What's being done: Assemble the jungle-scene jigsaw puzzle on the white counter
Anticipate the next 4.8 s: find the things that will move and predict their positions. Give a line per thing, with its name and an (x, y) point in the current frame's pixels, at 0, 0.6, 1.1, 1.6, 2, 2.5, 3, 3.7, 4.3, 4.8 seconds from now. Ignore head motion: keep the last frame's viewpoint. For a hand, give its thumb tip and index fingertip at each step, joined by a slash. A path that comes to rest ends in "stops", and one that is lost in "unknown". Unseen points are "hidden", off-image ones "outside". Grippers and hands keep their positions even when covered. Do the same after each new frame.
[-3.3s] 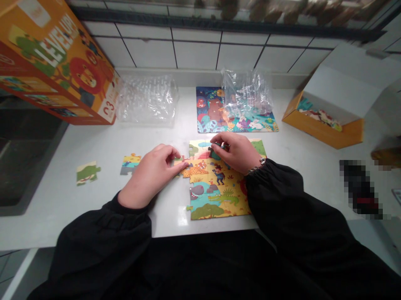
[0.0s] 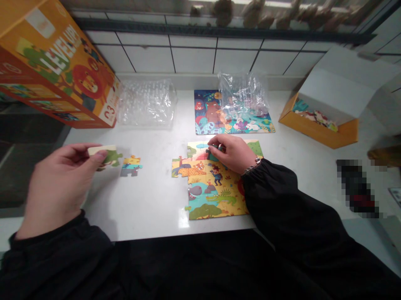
green treetop puzzle piece: (104, 157) (181, 149) stops
blue and yellow puzzle piece: (131, 166) (131, 166) (131, 166) (131, 166) (131, 166) (131, 166) (128, 165) (157, 190) (179, 187) (179, 188)
left hand: (115, 152)/(110, 146) (184, 142)/(179, 139) (181, 144)/(177, 142) (179, 147)/(179, 143) (184, 150)/(181, 143) (175, 151)/(173, 145) (139, 165)/(126, 157) (163, 178)/(158, 178) (175, 179)/(173, 180) (175, 183)/(171, 184)

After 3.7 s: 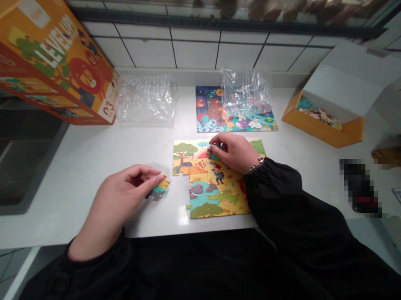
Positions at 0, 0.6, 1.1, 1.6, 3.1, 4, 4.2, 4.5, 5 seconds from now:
blue and yellow puzzle piece: (158, 188) (181, 185) stops
teal and orange corner puzzle piece: (214, 152) (213, 152) (214, 153) (214, 153) (202, 164) (182, 210) (182, 215) (181, 212) (183, 211)
left hand: (164, 176)/(159, 177) (177, 177)/(174, 179) (176, 181)/(172, 182) (181, 194)/(179, 182) (190, 196)/(185, 170) (178, 216)/(185, 204) (177, 223)/(185, 212) (175, 219)/(183, 209) (184, 218)/(188, 203)
right hand: (213, 148)/(212, 148) (212, 148)/(212, 148) (212, 148)/(212, 148) (212, 148)/(212, 148) (205, 156)/(208, 157) (202, 174)/(201, 172) stops

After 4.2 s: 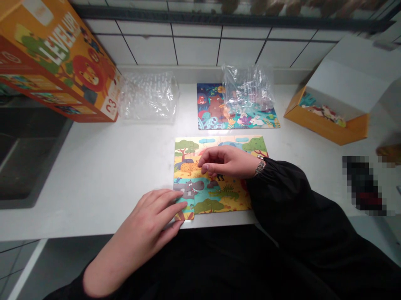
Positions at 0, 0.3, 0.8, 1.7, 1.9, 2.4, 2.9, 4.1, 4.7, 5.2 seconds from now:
teal and orange corner puzzle piece: (184, 210) (182, 207) (184, 207) (176, 199) stops
yellow jungle-scene jigsaw puzzle: (221, 175) (221, 175) (221, 175) (221, 175) (221, 175) (221, 175) (220, 173) (158, 169) (157, 169) (155, 166)
left hand: (178, 218)/(186, 207) (176, 213)/(184, 204) (186, 213)/(189, 199) (232, 201)/(222, 169) (232, 191)/(225, 164) (230, 184)/(223, 162) (222, 190)/(217, 165) (152, 185)/(151, 163) (166, 195)/(159, 161) (136, 204)/(120, 178)
right hand: (203, 170)/(201, 169) (203, 171)/(201, 169) (203, 172)/(201, 170) (205, 156)/(203, 157) (207, 151)/(205, 152) (212, 148)/(206, 145) (249, 194)/(250, 170) (187, 198)/(186, 166) (195, 200)/(193, 171) (195, 191)/(192, 170)

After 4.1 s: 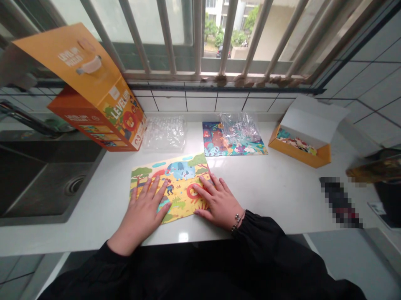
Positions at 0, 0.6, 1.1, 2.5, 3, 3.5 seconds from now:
yellow jungle-scene jigsaw puzzle: (172, 188) (171, 188) (169, 186) (173, 169) (174, 150) (175, 140)
left hand: (167, 202)/(166, 183) (176, 212)/(172, 181) (152, 219)/(140, 196) (156, 193)/(146, 177) (159, 167)/(153, 158) (161, 156)/(159, 155)
right hand: (195, 213)/(194, 186) (202, 215)/(200, 189) (201, 208)/(199, 189) (202, 192)/(196, 185) (200, 165)/(196, 163) (261, 141)/(264, 136)

